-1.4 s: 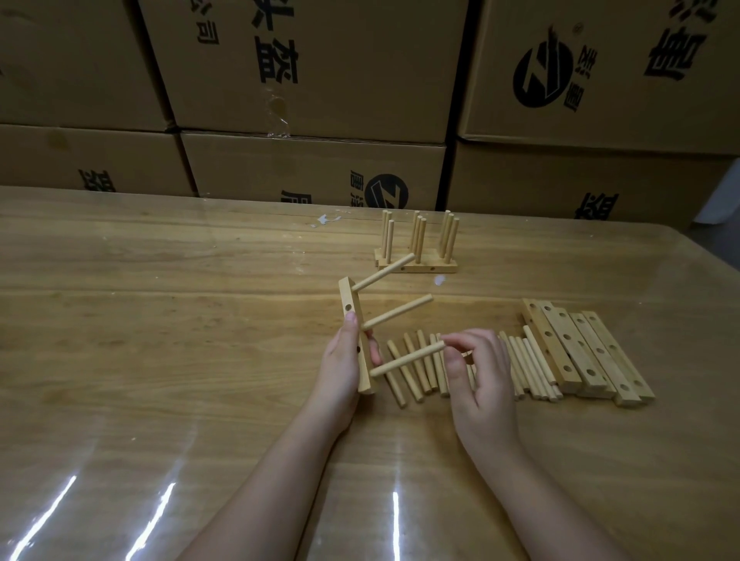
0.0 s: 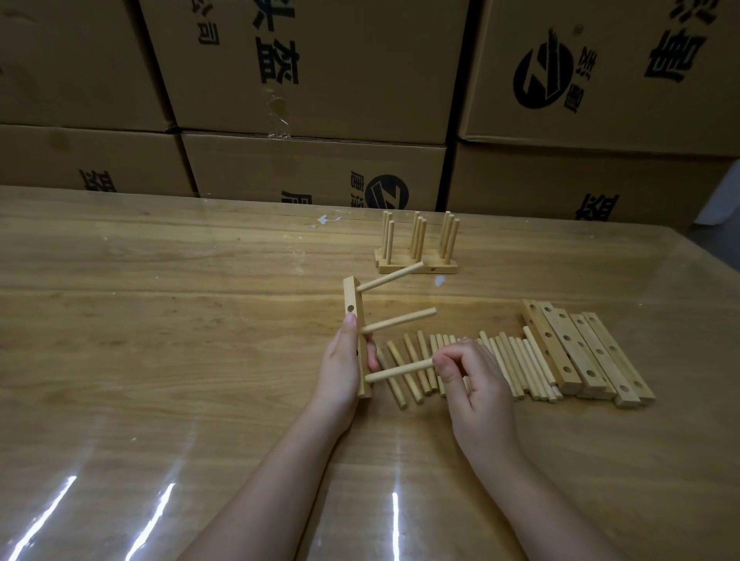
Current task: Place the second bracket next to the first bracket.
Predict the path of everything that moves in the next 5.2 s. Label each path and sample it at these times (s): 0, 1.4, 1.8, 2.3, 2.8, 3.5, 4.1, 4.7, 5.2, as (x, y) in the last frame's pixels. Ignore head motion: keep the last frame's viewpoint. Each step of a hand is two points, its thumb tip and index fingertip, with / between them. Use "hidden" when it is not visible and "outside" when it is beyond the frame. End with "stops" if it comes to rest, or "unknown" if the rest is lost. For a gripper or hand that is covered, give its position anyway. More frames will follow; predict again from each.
wooden bracket with three pegs: (363, 331) (402, 326) (423, 329) (421, 328) (422, 330) (420, 330) (407, 327) (416, 338) (418, 340)
left hand: (348, 311)/(373, 355) (376, 322)/(393, 318) (377, 327)/(383, 318) (375, 326)/(380, 318) (375, 326)/(377, 310) (386, 333)/(380, 315) (375, 331)/(367, 314) (389, 339)/(384, 319) (392, 341)/(383, 319)
right hand: (439, 354)/(429, 360) (454, 342)/(461, 329) (485, 334)/(486, 325) (483, 334)/(483, 327) (481, 335)/(482, 325) (474, 339)/(477, 324) (499, 340)/(505, 311) (443, 350)/(443, 325) (444, 352)/(436, 335)

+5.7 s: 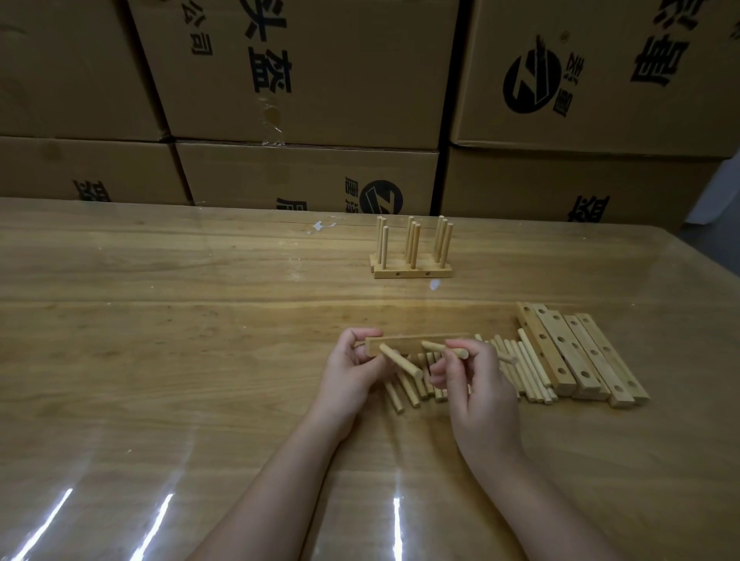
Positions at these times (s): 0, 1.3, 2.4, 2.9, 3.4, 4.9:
wooden bracket with three pegs: (421, 345) (431, 355) (421, 339) (436, 356) (438, 365) (436, 364)
left hand: (393, 356)/(382, 333) (401, 363)/(390, 347) (388, 341)/(377, 336) (400, 353)/(383, 346) (410, 373)/(398, 360) (410, 368)/(396, 358)
right hand: (447, 354)/(443, 338) (463, 338)/(451, 332) (453, 350)/(447, 328) (466, 337)/(467, 308) (464, 335)/(449, 337) (457, 341)/(443, 339)

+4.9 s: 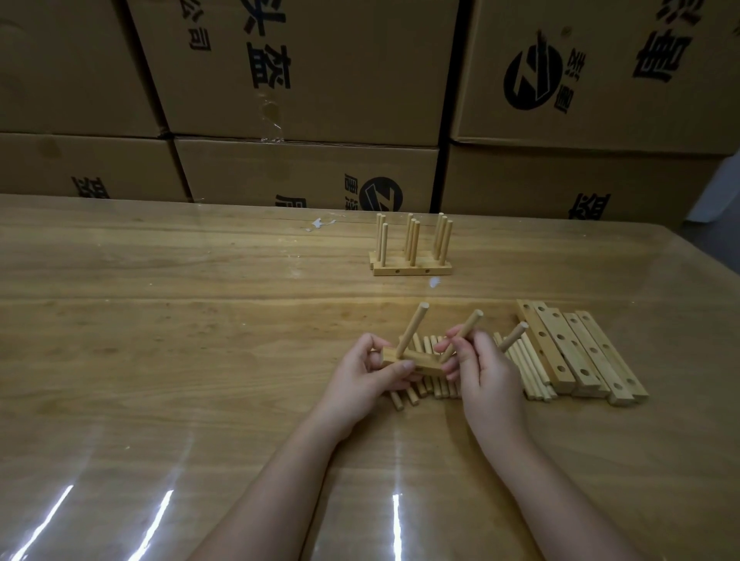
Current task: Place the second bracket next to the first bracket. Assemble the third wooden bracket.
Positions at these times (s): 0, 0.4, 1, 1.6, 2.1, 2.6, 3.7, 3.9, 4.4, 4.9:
wooden bracket with three pegs: (435, 361) (435, 362) (416, 335) (430, 335) (442, 346) (446, 358) (412, 316) (411, 291) (414, 274) (413, 274)
left hand: (409, 365)/(395, 355) (411, 364)/(397, 355) (382, 333)/(375, 339) (382, 334)/(387, 333) (396, 350)/(396, 333) (411, 367)/(411, 343) (368, 323)/(363, 311) (375, 291)/(372, 284) (385, 277)/(374, 280) (407, 275)/(373, 262)
right hand: (456, 339)/(442, 336) (451, 340)/(440, 330) (476, 335)/(479, 321) (479, 328)/(477, 317) (449, 342)/(457, 322) (464, 336)/(454, 343) (454, 344)/(439, 351) (456, 342)/(440, 352) (461, 337)/(441, 351) (463, 337)/(444, 354)

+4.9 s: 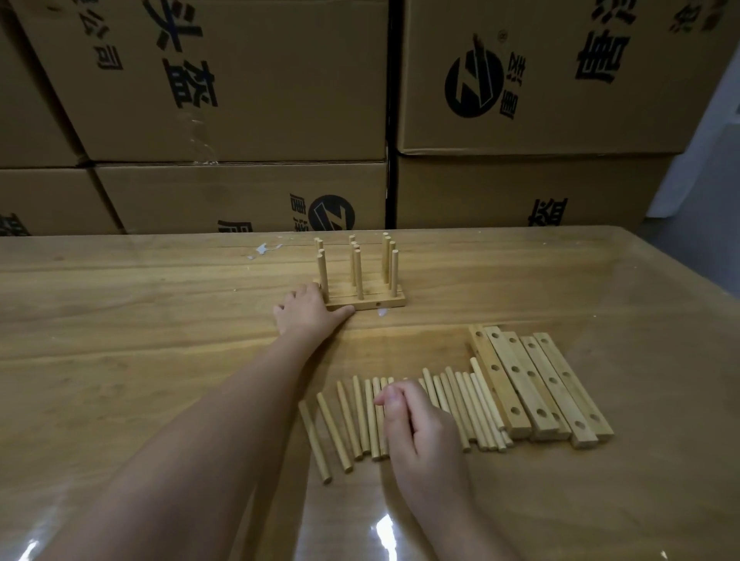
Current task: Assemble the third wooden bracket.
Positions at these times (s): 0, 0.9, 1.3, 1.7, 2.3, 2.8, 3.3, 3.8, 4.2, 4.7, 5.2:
wooden bar with holes: (521, 378) (521, 378) (521, 378) (520, 375) (534, 366) (337, 402) (273, 387) (286, 390) (295, 393) (284, 391) (287, 391)
thin wooden dowel: (314, 441) (314, 441) (339, 443) (320, 461) (289, 480) (289, 480) (289, 480) (276, 469) (262, 503) (283, 484) (342, 458)
thin wooden dowel: (334, 431) (334, 431) (347, 437) (315, 473) outside stops
left hand: (353, 303)/(317, 290) (310, 346)/(306, 326) (337, 385)/(342, 367) (329, 394)/(348, 381) (329, 401)/(346, 403) (335, 400)/(341, 381) (265, 369)/(293, 366) (279, 370)/(308, 375) (289, 372)/(315, 381) (278, 369)/(305, 373) (279, 369)/(308, 373)
right hand: (389, 393)/(374, 410) (389, 390)/(380, 398) (455, 384)/(443, 369) (528, 388)/(541, 367) (555, 386)/(558, 374) (337, 452)/(345, 436) (315, 504)/(305, 461) (317, 514)/(305, 500) (306, 512)/(309, 481) (336, 497)/(328, 471) (378, 443)/(378, 419)

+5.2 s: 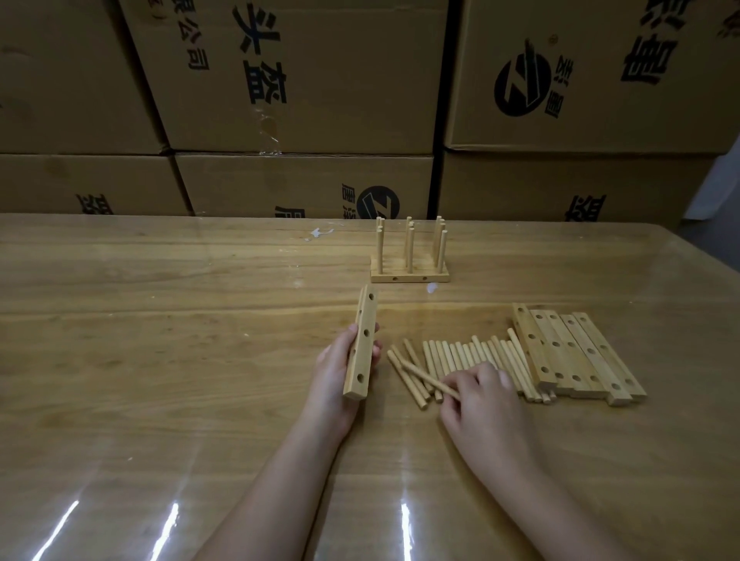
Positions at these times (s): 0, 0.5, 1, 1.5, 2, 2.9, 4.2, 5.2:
wooden bar with holes: (362, 342) (417, 377) (403, 365) (375, 345) (363, 337) (403, 353) (394, 353) (404, 362)
thin wooden dowel: (429, 378) (422, 376) (415, 373) (408, 371) (429, 362) (472, 335) (459, 348) (463, 361)
left hand: (356, 324)/(380, 329) (420, 363)/(426, 358) (404, 347)/(420, 356) (373, 327)/(394, 338) (362, 326)/(383, 327) (406, 347)/(417, 329) (395, 354)/(404, 327) (420, 369)/(423, 335)
right hand: (440, 388)/(438, 370) (418, 398)/(421, 382) (410, 405)/(407, 377) (389, 414)/(398, 387) (455, 367)/(449, 365) (491, 348)/(492, 344) (474, 364)/(464, 362) (456, 370)/(451, 363)

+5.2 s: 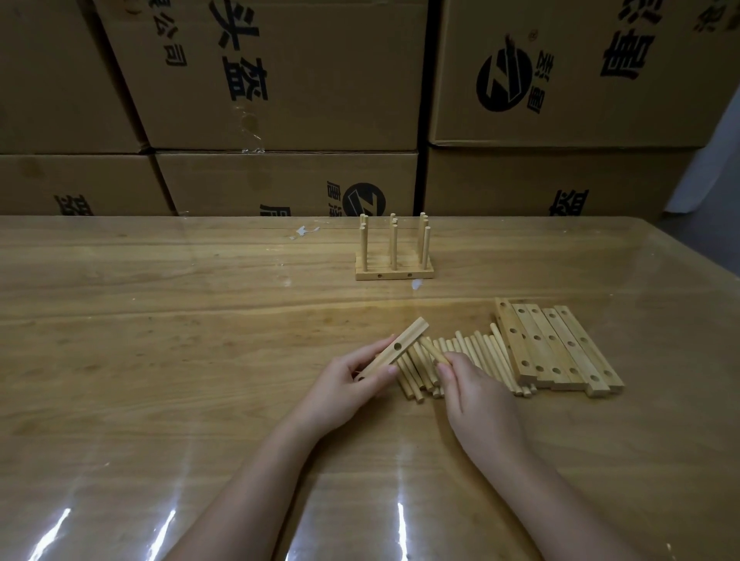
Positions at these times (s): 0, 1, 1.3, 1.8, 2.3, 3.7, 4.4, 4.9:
wooden bar with holes: (383, 360) (396, 361) (356, 338) (337, 338) (355, 346) (374, 359) (381, 367) (348, 329)
thin wooden dowel: (439, 357) (449, 358) (394, 293) (339, 275) (385, 289) (422, 303) (433, 317) (340, 261)
thin wooden dowel: hidden hidden (433, 364) (425, 357) (431, 371) (418, 364) (425, 368) (369, 294)
left hand: (400, 365)/(404, 332) (411, 369)/(415, 335) (361, 330)/(372, 322) (327, 321)/(358, 326) (342, 320)/(361, 338) (382, 346)/(383, 351) (385, 356)/(385, 360) (336, 317)/(357, 319)
right hand: (437, 366)/(433, 359) (454, 360)/(442, 379) (459, 340)/(457, 318) (424, 383)/(425, 362) (426, 377)/(430, 354) (422, 371)/(414, 357) (423, 368)/(418, 355) (423, 375)/(415, 346)

